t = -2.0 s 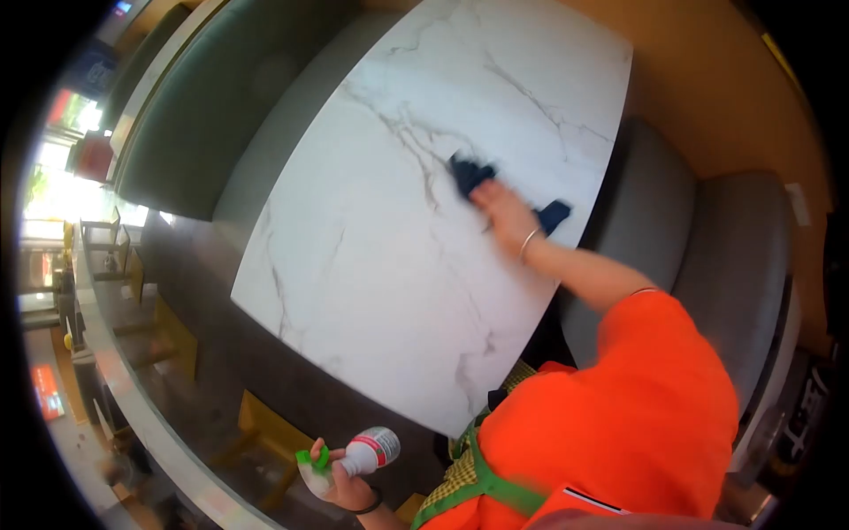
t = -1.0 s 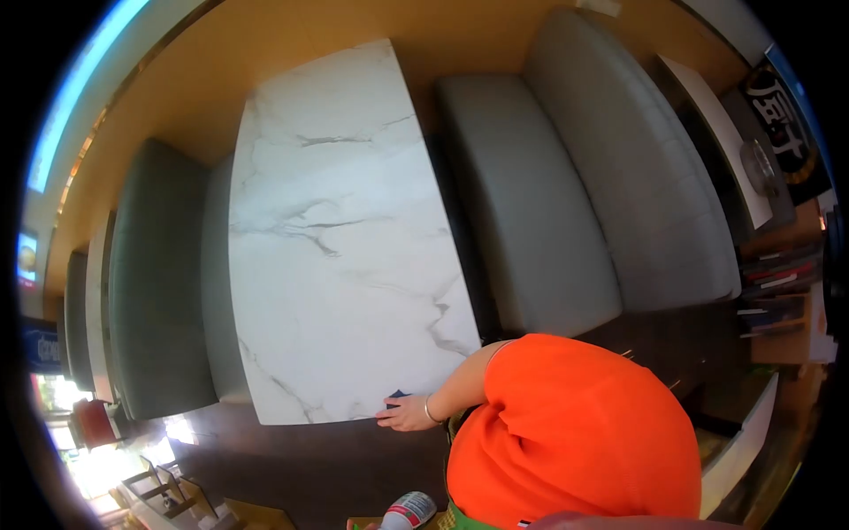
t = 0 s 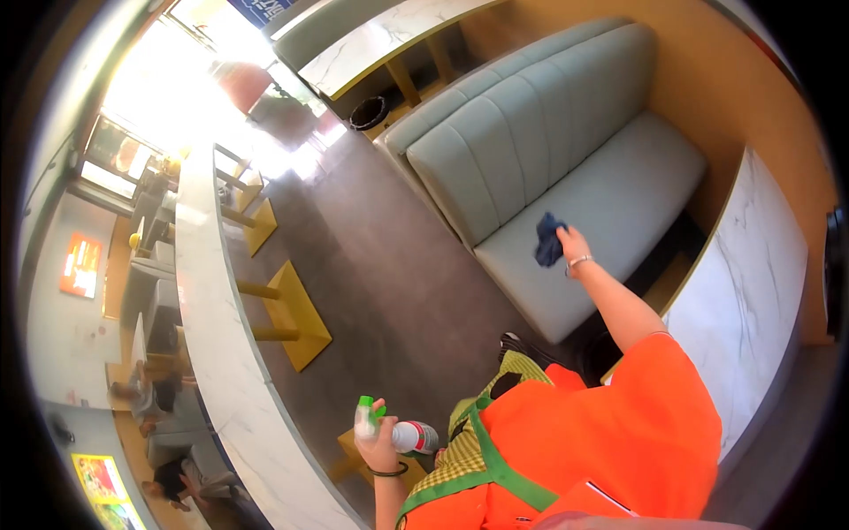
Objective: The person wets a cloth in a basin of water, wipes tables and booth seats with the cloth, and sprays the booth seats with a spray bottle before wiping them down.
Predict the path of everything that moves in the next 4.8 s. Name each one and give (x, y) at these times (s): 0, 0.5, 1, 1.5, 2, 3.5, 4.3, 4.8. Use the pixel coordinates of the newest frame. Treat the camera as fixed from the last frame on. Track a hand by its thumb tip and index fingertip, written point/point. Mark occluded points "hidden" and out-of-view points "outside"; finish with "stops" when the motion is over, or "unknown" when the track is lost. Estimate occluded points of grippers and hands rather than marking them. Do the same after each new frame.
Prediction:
dark blue cloth: (549, 240) (427, 147) (499, 83) (466, 68) (453, 100) (558, 83) (441, 116) (470, 211)
white and green spray bottle: (399, 433) (325, 254) (348, 174) (355, 152) (343, 165) (347, 188) (306, 208) (309, 230)
left hand: (388, 420)/(368, 401) (322, 240)/(319, 226) (349, 164)/(349, 157) (353, 144)/(350, 139) (340, 156)/(338, 149) (343, 177)/(341, 167) (299, 199)/(294, 186) (297, 214)/(292, 201)
right hand: (557, 228)/(554, 226) (434, 174)/(425, 156) (519, 88)/(509, 83) (457, 86)/(452, 85) (482, 99)/(468, 95) (530, 78)/(537, 79) (408, 132)/(408, 135) (478, 194)/(469, 207)

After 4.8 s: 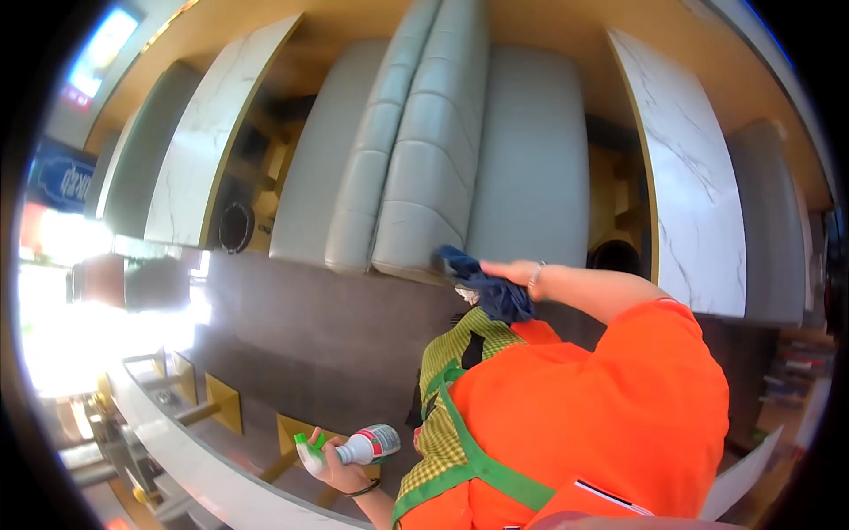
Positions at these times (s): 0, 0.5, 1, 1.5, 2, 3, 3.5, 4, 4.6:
dark blue cloth: (487, 288) (559, 267) (568, 229) (561, 184) (508, 158) (699, 404) (765, 367) (772, 336) (753, 290)
white and green spray bottle: (357, 448) (376, 396) (441, 325) (502, 263) (504, 263) (690, 399) (761, 384) (778, 341) (760, 305)
left hand: (328, 447)/(301, 434) (353, 387)/(333, 362) (430, 321)/(418, 295) (499, 260)/(487, 253) (504, 260)/(488, 251) (685, 409)/(694, 403) (761, 394)/(762, 386) (779, 348)/(779, 339) (760, 306)/(756, 299)
right hand: (482, 265)/(480, 284) (575, 281)/(573, 281) (549, 256)/(554, 229) (551, 190)/(550, 176) (504, 199)/(494, 189) (703, 410)/(702, 403) (749, 396)/(762, 388) (765, 351)/(766, 344) (741, 276)/(742, 274)

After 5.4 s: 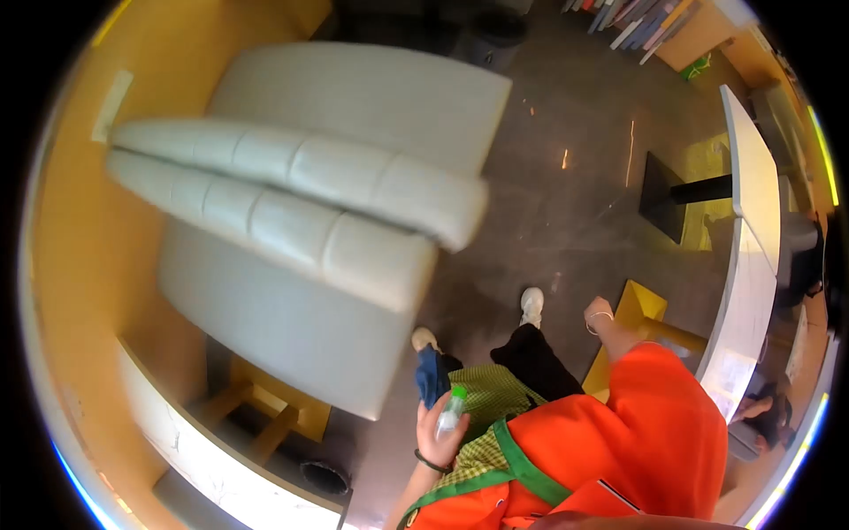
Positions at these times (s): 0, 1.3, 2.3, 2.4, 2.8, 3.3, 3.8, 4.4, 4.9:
dark blue cloth: (431, 376) (458, 63) (425, 98) (365, 90) (343, 133) stops
white and green spray bottle: (448, 417) (499, 22) (398, 44) (390, 42) (366, 37) (322, 44) (280, 42) (304, 22) (381, 18)
left hand: (464, 417)/(450, 396) (484, 73)/(471, 72) (461, 94)/(443, 108) (379, 76)/(346, 95) (272, 168)/(252, 189) (277, 163)/(254, 183) (280, 165)/(256, 191) (284, 167)/(258, 192) (278, 161)/(249, 172)
right hand: (584, 314)/(587, 307) (474, 23)/(468, 28) (373, 56)/(371, 59) (366, 53)/(363, 56) (344, 47)/(342, 50) (300, 54)/(301, 57) (257, 52)/(257, 53) (281, 30)/(281, 32) (358, 26)/(356, 27)

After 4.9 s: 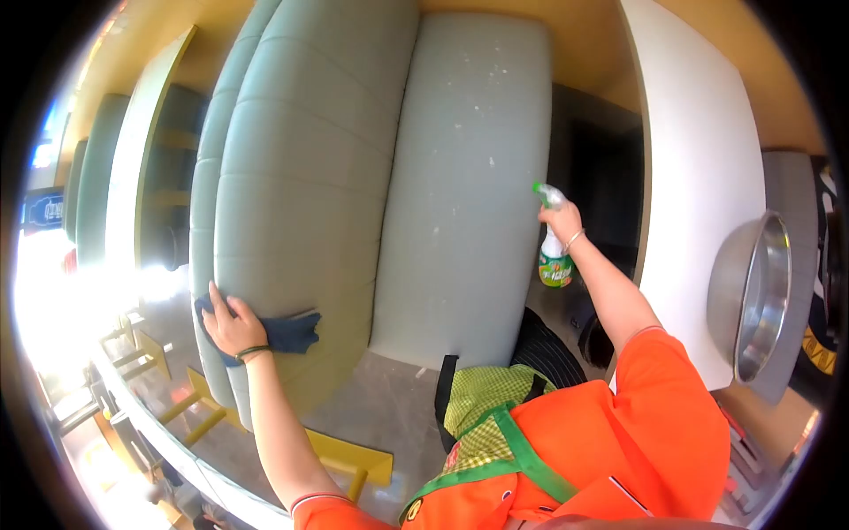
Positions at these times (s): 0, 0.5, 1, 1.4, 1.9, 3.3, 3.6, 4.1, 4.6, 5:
dark blue cloth: (276, 331) (300, 422) (356, 495) (390, 506) (356, 491) (383, 388) (399, 379) (428, 365) (466, 307) (511, 279)
white and green spray bottle: (554, 245) (541, 363) (506, 401) (461, 388) (378, 385) (476, 74) (483, 47) (630, 122) (715, 187) (715, 193)
left hand: (228, 300)/(210, 282) (281, 447)/(254, 427) (353, 513)/(331, 500) (384, 522)/(364, 511) (359, 510)/(340, 496) (370, 431)/(364, 410) (380, 424)/(375, 401) (407, 387)/(385, 347) (443, 330)/(426, 277) (510, 295)/(520, 245)
right hand: (540, 215)/(542, 209) (526, 347)/(527, 338) (483, 397)/(485, 387) (427, 387)/(427, 375) (346, 388)/(345, 375) (453, 26)/(452, 24) (473, 0)/outside (618, 60)/(628, 57) (729, 168)/(750, 179) (697, 231)/(714, 219)

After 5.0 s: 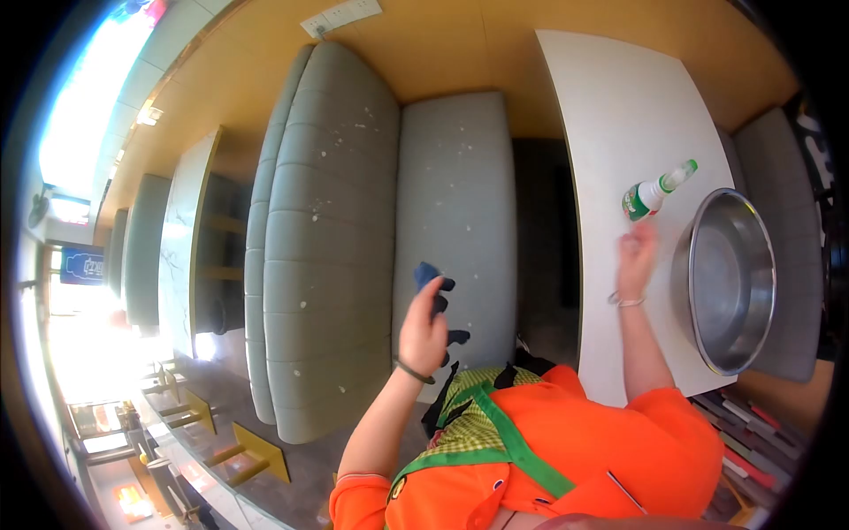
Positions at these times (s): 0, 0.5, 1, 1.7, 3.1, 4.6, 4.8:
dark blue cloth: (436, 305) (519, 216) (473, 196) (472, 127) (419, 108) (407, 252) (424, 357)
left hand: (439, 316)/(439, 282) (334, 242)/(328, 211) (302, 238)/(280, 213) (304, 237)/(278, 215) (304, 243)/(274, 224) (294, 253)/(273, 228) (292, 246)/(270, 223)
right hand: (620, 238)/(639, 221) (492, 212)/(493, 218) (472, 217)/(467, 211) (479, 137)/(471, 132) (412, 117)/(411, 115) (405, 269)/(401, 264) (425, 365)/(420, 364)

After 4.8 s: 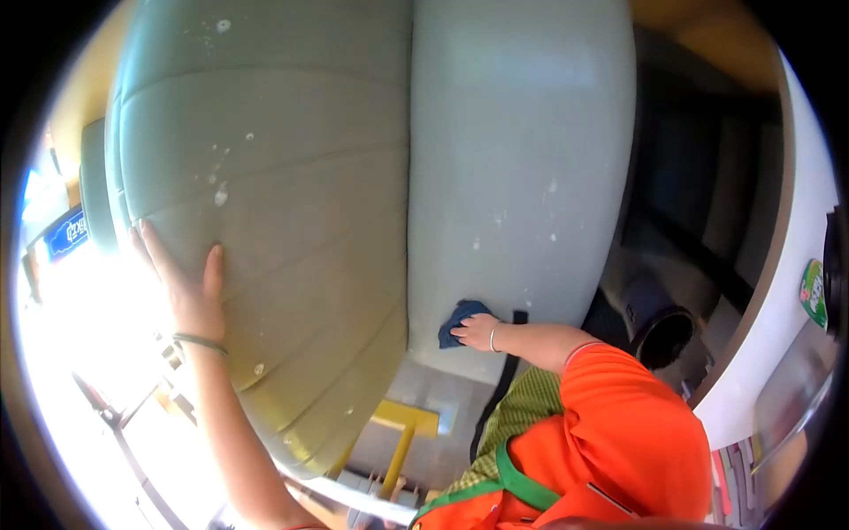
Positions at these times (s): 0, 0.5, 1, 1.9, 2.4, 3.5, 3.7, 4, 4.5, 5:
dark blue cloth: (462, 322) (492, 275) (575, 144) (486, 383) (417, 354) (434, 339) (386, 364) (319, 464) (302, 468) (269, 352)
left hand: (202, 247)/(136, 225) (205, 239)/(144, 217) (366, 325)/(385, 288) (472, 495)/(479, 481) (492, 489)/(497, 477) (367, 493)/(367, 486) (340, 505)/(335, 500) (313, 491)/(295, 482) (333, 491)/(298, 476) (329, 489)/(293, 477)
right hand: (464, 336)/(455, 332) (495, 303)/(484, 288) (574, 173)/(570, 157) (487, 395)/(483, 390) (417, 376)/(418, 373) (420, 344)/(421, 328) (388, 375)/(387, 357) (339, 483)/(324, 487) (320, 496)/(310, 493) (298, 404)/(282, 394)

